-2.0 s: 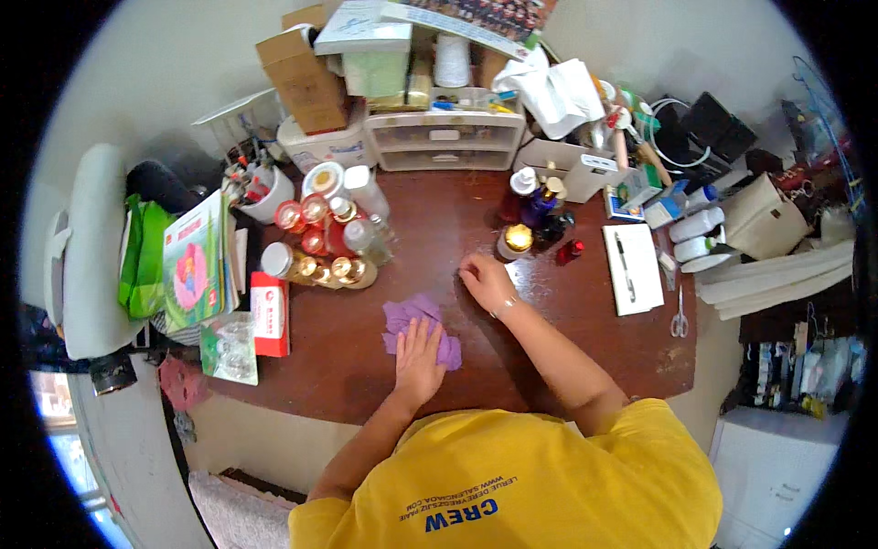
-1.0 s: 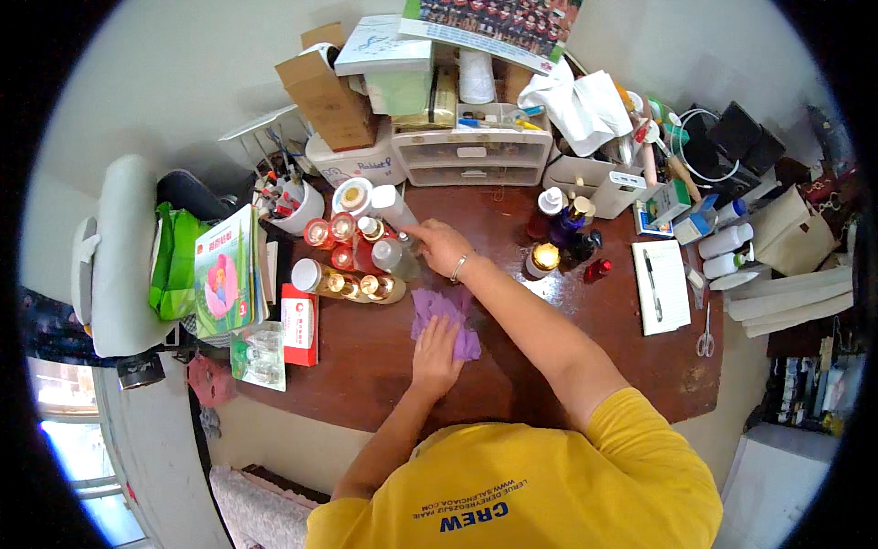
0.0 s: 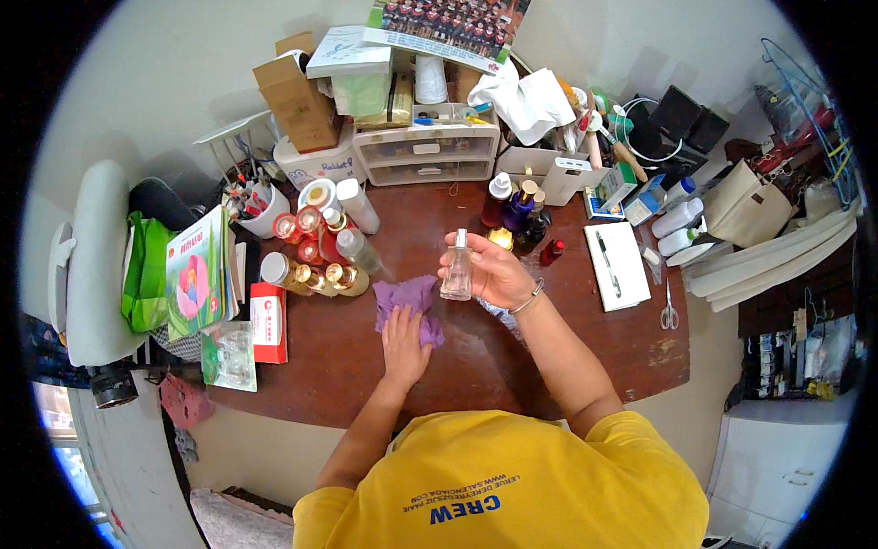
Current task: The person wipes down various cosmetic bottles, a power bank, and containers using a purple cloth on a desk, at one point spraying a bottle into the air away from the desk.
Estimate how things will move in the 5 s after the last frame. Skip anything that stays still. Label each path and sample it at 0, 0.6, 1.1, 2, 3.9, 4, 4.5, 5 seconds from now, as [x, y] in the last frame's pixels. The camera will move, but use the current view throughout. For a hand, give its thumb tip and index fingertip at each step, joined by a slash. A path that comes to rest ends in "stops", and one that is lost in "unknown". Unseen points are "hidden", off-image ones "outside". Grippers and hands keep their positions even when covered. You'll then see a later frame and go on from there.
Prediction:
purple cloth: [407, 306] [408, 304] hidden hidden [437, 201] [433, 200] [415, 279] [415, 197]
small clear glass spray bottle: [457, 269] [487, 285] [278, 406] [338, 482] [552, 212] stops
right hand: [474, 254]/[450, 240] [495, 265]/[463, 244] [288, 422]/[243, 385] [331, 496]/[280, 467] [554, 304]/[550, 295] [524, 308]/[520, 300] [435, 293]/[427, 274] [432, 211]/[428, 204]

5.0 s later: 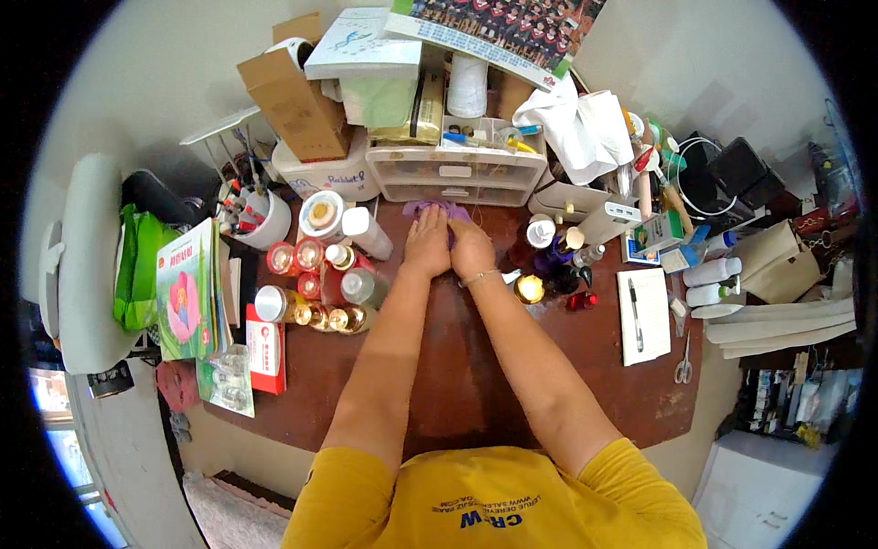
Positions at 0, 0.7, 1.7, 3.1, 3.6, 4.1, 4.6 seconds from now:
purple cloth: [436, 214] [426, 305] [365, 362] [397, 359] [411, 357] [409, 355] [402, 365]
pale green bottle with clear cap: [365, 288] [365, 288] [365, 288] [424, 379] [437, 402] [454, 361] [501, 270]
left hand: [450, 247]/[438, 210] [439, 357]/[422, 321] [382, 402]/[373, 370] [395, 374]/[396, 347] [394, 339]/[410, 329] [406, 340]/[416, 334] [386, 346]/[394, 339]
right hand: [454, 235]/[450, 224] [442, 349]/[434, 325] [374, 409]/[369, 381] [428, 385]/[434, 344] [431, 405]/[448, 365] [463, 348]/[487, 311] [502, 265]/[532, 239]

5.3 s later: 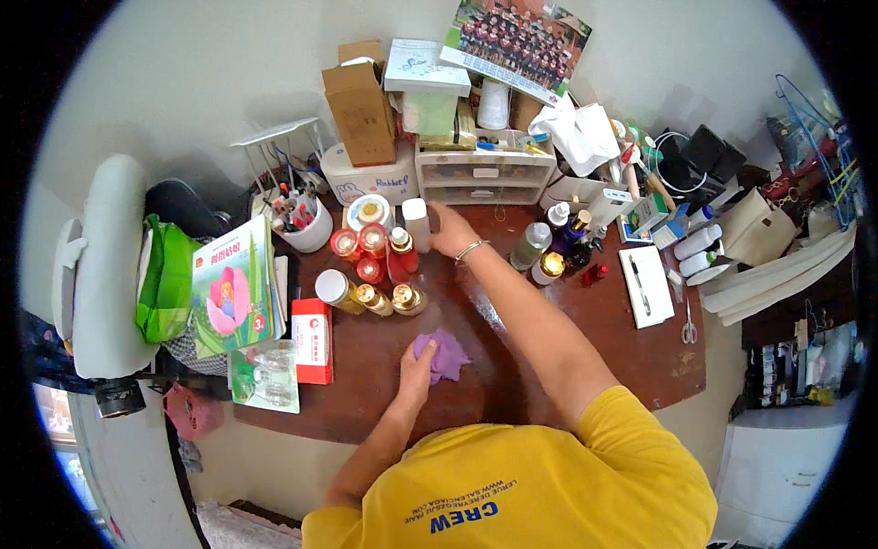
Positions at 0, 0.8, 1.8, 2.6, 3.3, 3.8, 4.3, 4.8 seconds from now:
purple cloth: [442, 354] [473, 296] [468, 322] [473, 347] [466, 291] [465, 341] [456, 348] [443, 360]
tall frosted white bottle: [417, 224] [485, 312] [490, 349] [497, 284] [503, 222] [534, 196] stops
left hand: [432, 340]/[435, 337] [475, 283]/[467, 271] [470, 316]/[474, 303] [443, 316]/[462, 300] [443, 267]/[460, 260] [455, 315]/[471, 317] [444, 326]/[455, 322] [438, 346]/[440, 331]
right hand: [424, 232]/[427, 206] [483, 334]/[480, 308] [485, 356]/[483, 323] [499, 294]/[496, 271] [527, 218]/[522, 187] [543, 195]/[531, 176] [496, 224]/[494, 210] [417, 260]/[420, 233]

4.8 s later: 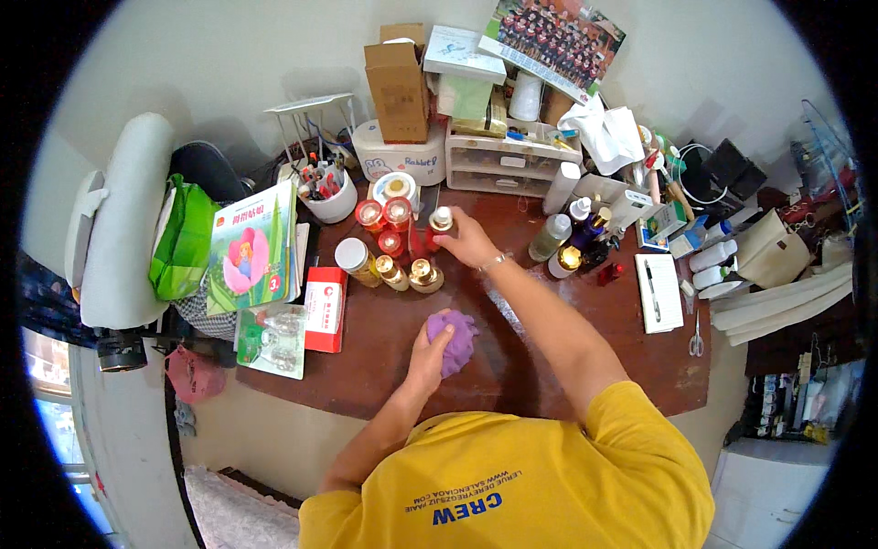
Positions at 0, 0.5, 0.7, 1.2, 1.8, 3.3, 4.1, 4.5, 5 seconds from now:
purple cloth: [453, 339] [480, 288] [482, 294] [483, 339] [465, 333] [475, 330] [454, 335] [444, 347] [431, 307]
red pump bottle with gold collar: [439, 229] [504, 306] [508, 315] [507, 289] [498, 299] [536, 208] [546, 201] stops
rounded frosted bottle with gold cap: [427, 276] [427, 276] [427, 276] [427, 276] [427, 276] [427, 276] [427, 276] [423, 274] [480, 325]
left hand: [450, 325]/[452, 311] [478, 286]/[472, 272] [481, 286]/[479, 274] [460, 305]/[490, 302] [448, 297]/[462, 295] [476, 313]/[482, 305] [447, 318]/[457, 312] [434, 326]/[438, 323] [438, 315]/[430, 287]
right hand: [437, 239]/[443, 213] [496, 318]/[506, 287] [498, 325]/[511, 295] [517, 282]/[517, 262] [505, 306]/[500, 272] [551, 191]/[554, 189] [477, 243]/[483, 226] [421, 286]/[427, 262] [476, 325]/[474, 306]

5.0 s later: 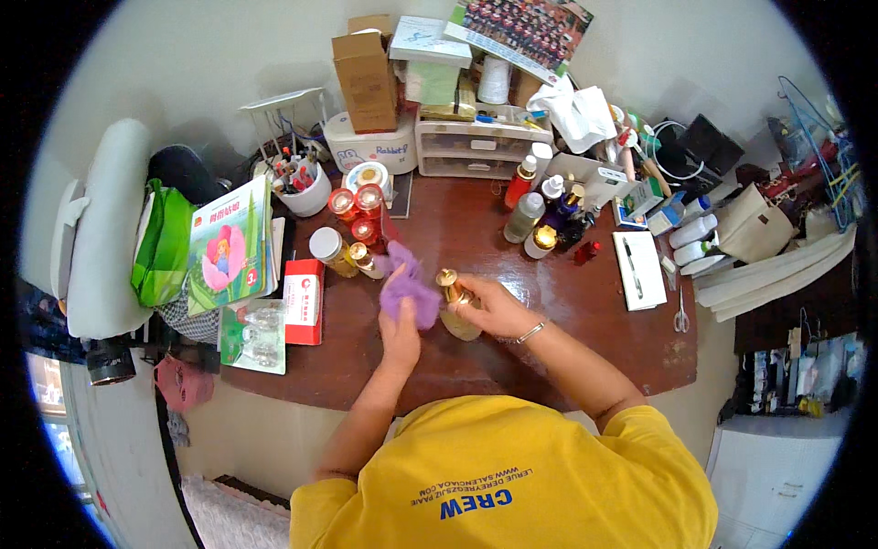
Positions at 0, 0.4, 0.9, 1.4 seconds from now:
purple cloth: [407, 291] [438, 277] [470, 331] [469, 323]
rounded frosted bottle with gold cap: [458, 307] [467, 312] [465, 283] [458, 276]
left hand: [414, 298]/[406, 271] [431, 271]/[431, 258] [433, 287]/[464, 277] [434, 277]/[467, 271]
right hand: [454, 308]/[452, 289] [466, 306]/[464, 291] [477, 260]/[458, 243] [460, 245]/[446, 242]

